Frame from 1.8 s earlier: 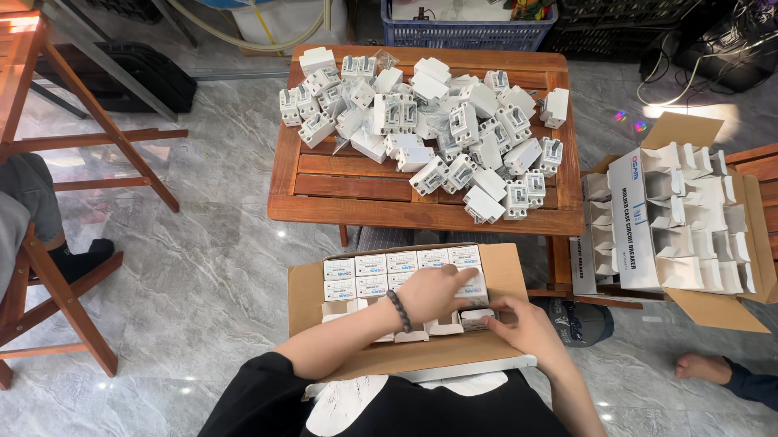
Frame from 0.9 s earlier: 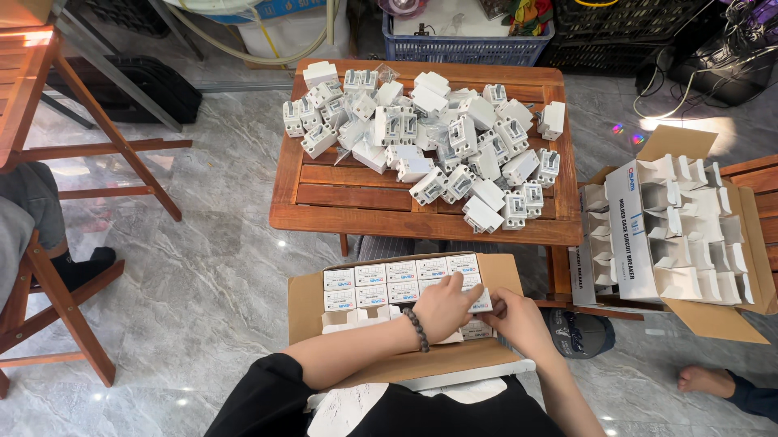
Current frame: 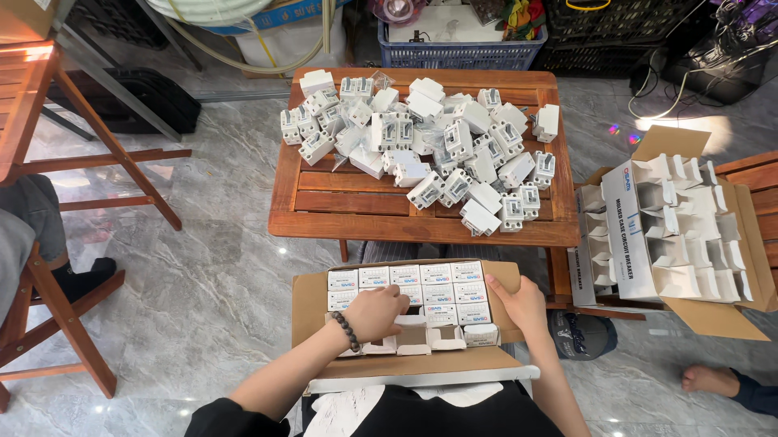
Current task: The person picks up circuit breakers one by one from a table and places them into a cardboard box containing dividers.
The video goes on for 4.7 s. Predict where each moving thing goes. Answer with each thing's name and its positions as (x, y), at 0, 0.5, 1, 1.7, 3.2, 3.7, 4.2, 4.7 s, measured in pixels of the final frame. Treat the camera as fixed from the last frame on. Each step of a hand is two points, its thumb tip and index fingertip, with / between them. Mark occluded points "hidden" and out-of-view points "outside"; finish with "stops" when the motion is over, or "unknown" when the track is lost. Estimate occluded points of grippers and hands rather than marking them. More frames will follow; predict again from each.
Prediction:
small white printed product box: (410, 316) (407, 315) (413, 233) (385, 191) stops
white circuit breaker: (425, 191) (425, 191) (425, 191) (425, 191) (438, 225) (438, 232) (433, 238) (439, 238)
left hand: (398, 330)/(399, 313) (410, 322)/(405, 318) (402, 236)/(401, 229) (380, 206)/(378, 178) (410, 213)/(416, 193) (418, 220)/(427, 206) (446, 238)/(426, 216) (420, 226)/(434, 213)
right hand: (484, 278)/(505, 291) (496, 287)/(525, 280) (418, 248)/(424, 217) (397, 267)/(405, 237) (426, 242)/(433, 210) (423, 246)/(433, 211) (421, 244)/(425, 219) (417, 247)/(431, 221)

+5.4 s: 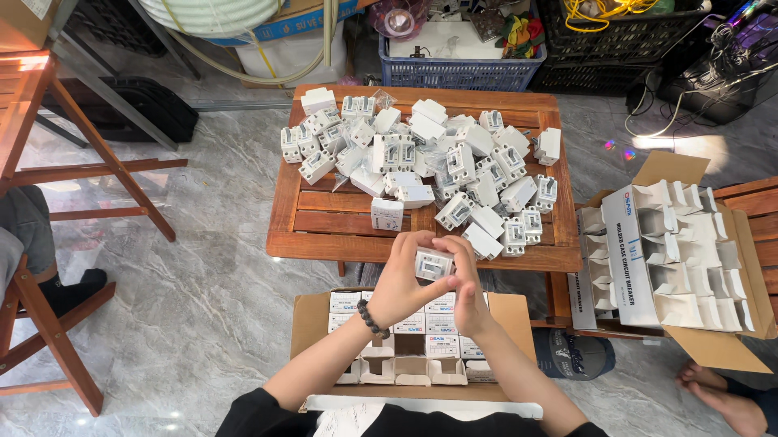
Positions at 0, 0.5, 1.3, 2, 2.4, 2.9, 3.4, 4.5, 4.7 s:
left hand: (458, 279)/(435, 236) (424, 257)/(430, 249) (439, 281)/(438, 244) (434, 271)/(427, 244) (431, 267)/(425, 245) (430, 267)/(419, 234) (430, 270)/(422, 238) (429, 272)/(416, 226) (429, 271)/(408, 223)
right hand: (476, 283)/(433, 246) (447, 280)/(426, 254) (439, 279)/(461, 253) (448, 265)/(451, 239) (458, 256)/(454, 234) (469, 252)/(461, 235) (465, 251)/(452, 250) (448, 269)/(441, 244) (465, 260)/(440, 251)

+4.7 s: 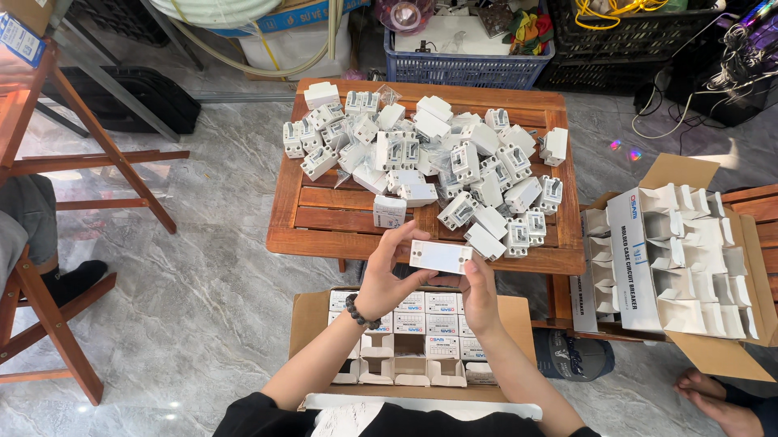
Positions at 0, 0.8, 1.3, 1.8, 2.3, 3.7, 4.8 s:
small white printed product box: (389, 212) (389, 212) (389, 212) (389, 212) (389, 212) (407, 250) (404, 251)
white circuit breaker: (440, 256) (449, 266) (443, 268) (434, 262) (382, 227) (399, 228) (402, 234)
left hand: (433, 271)/(413, 222) (446, 282)/(442, 249) (442, 284)/(433, 254) (438, 278)/(430, 248) (390, 242)/(370, 216) (407, 234)/(393, 214) (396, 245)/(405, 226)
right hand: (471, 261)/(444, 251) (491, 257)/(441, 262) (462, 260)/(432, 263) (476, 255)/(444, 248) (402, 220)/(412, 197) (415, 266)/(415, 258) (409, 261)/(418, 246)

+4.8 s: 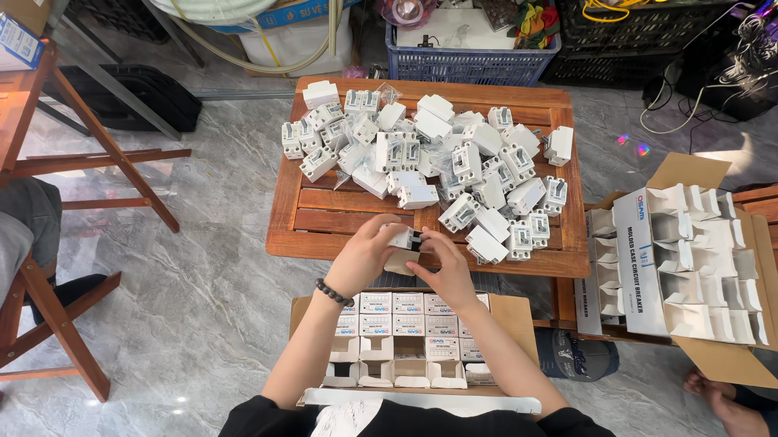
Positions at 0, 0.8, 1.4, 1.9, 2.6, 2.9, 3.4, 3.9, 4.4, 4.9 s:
small clear plastic bag of screws: hidden hidden hidden hidden (351, 180) (404, 206) (435, 233) (434, 247) (437, 245) (445, 251)
left hand: (396, 247)/(404, 228) (393, 249)/(402, 235) (369, 202)/(375, 194) (376, 204)/(380, 189) (357, 178)/(360, 171) (387, 201)/(387, 182) (426, 232)/(418, 203) (430, 252)/(428, 246) (432, 253)/(435, 248) (433, 256)/(438, 231)
right hand: (409, 263)/(418, 248) (409, 262)/(412, 246) (409, 259)/(412, 248) (410, 259)/(410, 242) (419, 260)/(417, 250) (422, 248)/(419, 240) (433, 250)/(427, 257) (426, 260)/(431, 243) (448, 251)/(447, 234) (446, 250)/(444, 247)

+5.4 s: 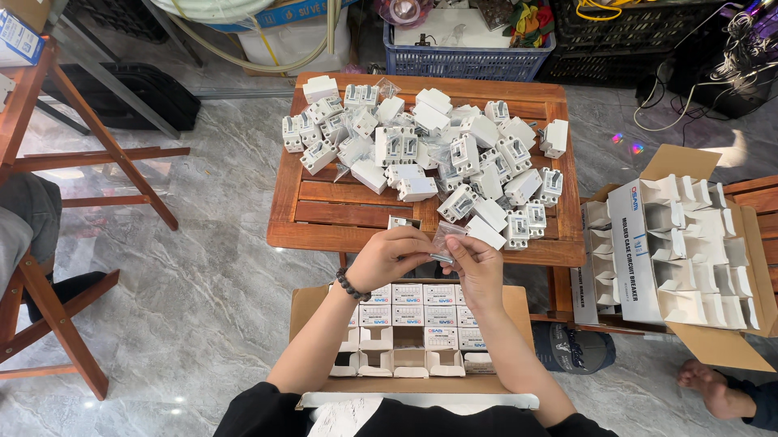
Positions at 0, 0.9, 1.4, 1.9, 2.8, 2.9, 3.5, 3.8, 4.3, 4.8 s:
small white printed product box: (404, 226) (404, 226) (404, 226) (404, 226) (404, 226) (404, 226) (404, 226) (409, 232) (419, 234) (426, 233)
small clear plastic bag of screws: (447, 240) (440, 239) (443, 241) (438, 248) (435, 243) (435, 243) (405, 215) (407, 223) hidden hidden
left hand: (430, 254)/(436, 250) (431, 245)/(426, 241) (432, 254)/(443, 242) (431, 247)/(438, 238) (433, 244)/(433, 233) (431, 240)/(432, 234) (400, 217)/(399, 213) (403, 222)/(402, 221) (409, 229)/(414, 227) (415, 225)/(419, 220)
right hand: (451, 240)/(448, 236) (454, 241)/(444, 238) (451, 244)/(450, 239) (448, 245)/(440, 237) (444, 245)/(438, 242) (443, 246)/(438, 240) (416, 256)/(412, 225) (412, 261)/(415, 229) (416, 264)/(411, 255) (414, 267)/(410, 256)

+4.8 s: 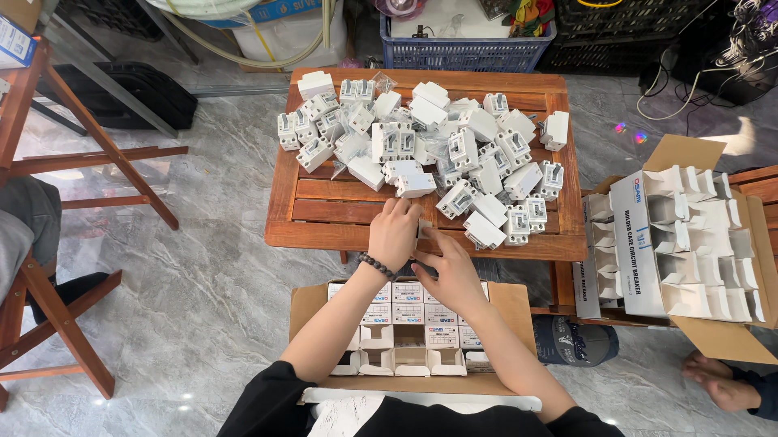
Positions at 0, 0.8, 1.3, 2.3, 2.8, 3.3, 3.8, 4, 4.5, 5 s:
small white printed product box: (419, 234) (401, 230) (400, 231) (401, 231) (402, 231) (402, 232) (404, 231) (403, 230) (403, 233) (408, 245)
left hand: (413, 222)/(417, 216) (376, 221)/(386, 203) (387, 248)/(396, 217) (393, 219)/(397, 217) (394, 218)/(395, 219) (397, 218)/(397, 222) (399, 216)/(401, 215) (400, 216)/(399, 213) (400, 218)/(402, 218) (400, 254)/(408, 227)
right hand: (413, 265)/(408, 253) (419, 254)/(418, 232) (411, 256)/(410, 237) (413, 246)/(419, 218) (408, 229)/(409, 219) (412, 225)/(411, 226) (417, 221)/(416, 220) (412, 220)/(413, 217) (412, 221)/(410, 220) (413, 227)/(412, 225)

